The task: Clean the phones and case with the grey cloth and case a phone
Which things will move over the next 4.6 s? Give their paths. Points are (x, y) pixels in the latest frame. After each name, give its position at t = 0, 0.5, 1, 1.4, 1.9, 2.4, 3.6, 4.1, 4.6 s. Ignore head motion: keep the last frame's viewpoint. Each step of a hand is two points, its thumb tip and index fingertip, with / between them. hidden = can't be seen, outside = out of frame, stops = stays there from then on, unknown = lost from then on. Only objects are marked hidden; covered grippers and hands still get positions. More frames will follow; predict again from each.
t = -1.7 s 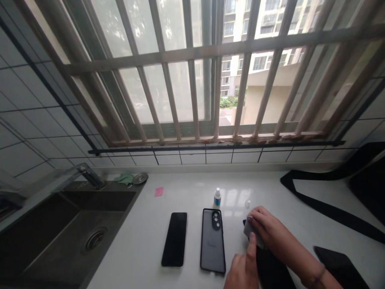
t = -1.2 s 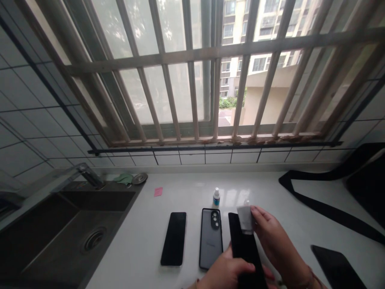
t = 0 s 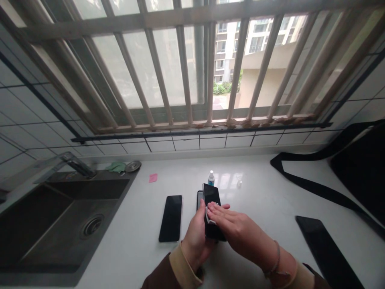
grey cleaning cloth: (209, 215) (243, 195) (249, 188) (224, 193) (208, 217) (239, 216) (213, 219) (242, 198) (215, 208)
silver-backed phone with barcode sticker: (213, 210) (218, 215) (228, 227) (227, 231) (212, 207) (206, 206) (209, 209) (218, 219) (207, 206)
left hand: (204, 199)/(226, 204) (209, 200)/(228, 202) (221, 209)/(238, 215) (220, 208)/(237, 221) (200, 196)/(224, 206) (198, 192)/(215, 196) (205, 196)/(216, 197) (213, 202)/(223, 203) (201, 197)/(213, 196)
right hand: (223, 224)/(204, 213) (246, 193)/(240, 183) (254, 190)/(253, 182) (233, 208)/(224, 193) (218, 232)/(203, 223) (236, 205)/(227, 205) (225, 229)/(210, 220) (247, 190)/(240, 188) (225, 217)/(214, 209)

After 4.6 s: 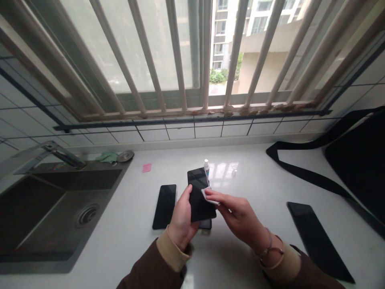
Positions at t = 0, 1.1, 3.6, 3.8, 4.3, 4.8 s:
grey cleaning cloth: (208, 197) (227, 183) (202, 215) (219, 212) (221, 199) (222, 189)
silver-backed phone with barcode sticker: (200, 195) (222, 229) hidden (189, 189) (202, 199) (200, 201)
left hand: (194, 186)/(207, 185) (214, 202)/(237, 234) unknown
right hand: (218, 205)/(207, 198) (234, 181)/(227, 184) (209, 248)/(198, 240) (223, 208)/(214, 208) (216, 195)/(210, 199) (227, 194)/(219, 185)

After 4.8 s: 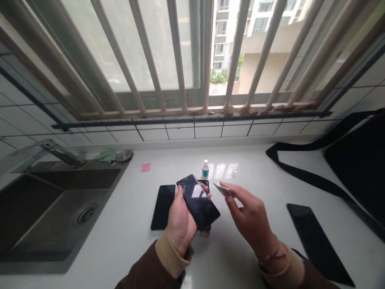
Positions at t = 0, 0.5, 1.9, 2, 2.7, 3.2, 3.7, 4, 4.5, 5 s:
grey cleaning cloth: (221, 189) (205, 223) (211, 188) (210, 198) (228, 196) (197, 224) (224, 206) (227, 186) (195, 223) (202, 258)
silver-backed phone with barcode sticker: (199, 201) (188, 198) (208, 219) (204, 216) (200, 207) (204, 208) (203, 211) (211, 224) (207, 207) (200, 209)
left hand: (183, 184)/(199, 182) (172, 187)/(189, 182) (204, 193)/(212, 191) (200, 191)/(209, 189) (193, 185)/(209, 188) (199, 188)/(215, 196) (198, 188)/(215, 192) (209, 193)/(226, 201) (201, 192)/(218, 201) (195, 188)/(212, 193)
right hand: (226, 195)/(219, 186) (214, 229)/(202, 228) (221, 203)/(209, 190) (217, 207)/(205, 196) (234, 195)/(224, 191) (207, 231)/(195, 224) (231, 201)/(222, 201) (231, 193)/(224, 182) (207, 239)/(192, 232) (217, 260)/(201, 254)

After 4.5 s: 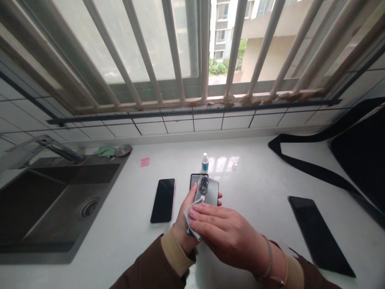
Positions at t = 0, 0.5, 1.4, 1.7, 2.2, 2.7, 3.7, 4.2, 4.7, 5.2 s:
grey cleaning cloth: (192, 217) (197, 253) (191, 215) (188, 251) (227, 183) (197, 239) (228, 187) (221, 180) (225, 182) (225, 182)
silver-backed phone with barcode sticker: (205, 201) (199, 202) (203, 199) (198, 201) (202, 208) (190, 195) (202, 194) (201, 195) (201, 199) (198, 199)
left hand: (199, 185)/(217, 195) (193, 181)/(211, 186) (197, 182)/(216, 189) (193, 180)/(210, 184) (197, 182)/(214, 184) (180, 176)/(195, 176) (208, 184)/(200, 178) (207, 186)/(198, 181) (203, 182)/(193, 180) (173, 174)/(173, 172)
right hand: (204, 233)/(188, 226) (214, 254)/(196, 248) (204, 232)/(189, 225) (203, 278)/(185, 271) (230, 195)/(223, 181) (213, 251)/(197, 242) (230, 177)/(226, 186) (224, 174)/(221, 172) (234, 176)/(234, 168) (204, 210)/(204, 193)

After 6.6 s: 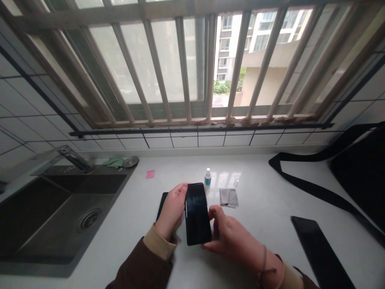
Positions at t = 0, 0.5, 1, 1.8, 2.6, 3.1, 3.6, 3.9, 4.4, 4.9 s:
silver-backed phone with barcode sticker: (197, 214) (195, 207) (197, 204) (201, 199) (202, 222) (205, 216) (207, 201) stops
black-rimmed phone case: (197, 214) (194, 207) (196, 205) (201, 200) (202, 223) (207, 218) (207, 220) (207, 220) hidden hidden
black phone with pale pink edge: (162, 205) (162, 205) (162, 205) (162, 205) (162, 205) (162, 205) (174, 208) (187, 208) (203, 205) (206, 216)
left hand: (189, 184)/(194, 186) (181, 181)/(186, 181) (180, 181)/(185, 183) (181, 183)/(187, 182) (194, 190)/(196, 194) (181, 201)/(167, 187) (181, 202)/(172, 193) (196, 195)/(188, 187) (211, 203)/(198, 187) (188, 188)/(199, 183)
right hand: (206, 246)/(207, 217) (202, 226)/(200, 232) (211, 215)/(208, 227) (204, 222)/(206, 225) (207, 216)/(206, 199) (212, 214)/(211, 197) (214, 217)/(213, 200) (211, 213)/(210, 197) (205, 221)/(204, 196) (219, 211)/(204, 198)

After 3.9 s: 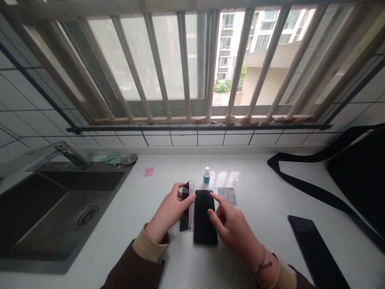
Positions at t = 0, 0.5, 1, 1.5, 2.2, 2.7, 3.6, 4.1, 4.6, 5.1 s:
black phone with pale pink edge: (186, 206) (203, 204) (208, 214) (204, 225) (207, 222) (205, 220) (193, 209) (196, 203) (195, 208) (195, 206)
left hand: (195, 193)/(187, 185) (210, 201)/(197, 186) (187, 187)/(198, 182) (181, 186)/(203, 183) (191, 187)/(205, 186) (194, 188)/(205, 188) (178, 183)/(189, 179) (176, 183)/(186, 177) (178, 183)/(189, 180) (205, 199)/(185, 180)
right hand: (210, 212)/(209, 196) (204, 220)/(203, 195) (218, 210)/(203, 196) (217, 205)/(188, 221) (217, 205)/(191, 221) (215, 203)/(189, 223) (209, 213)/(203, 227) (198, 227)/(198, 247) (202, 220)/(197, 231) (202, 219)/(203, 226)

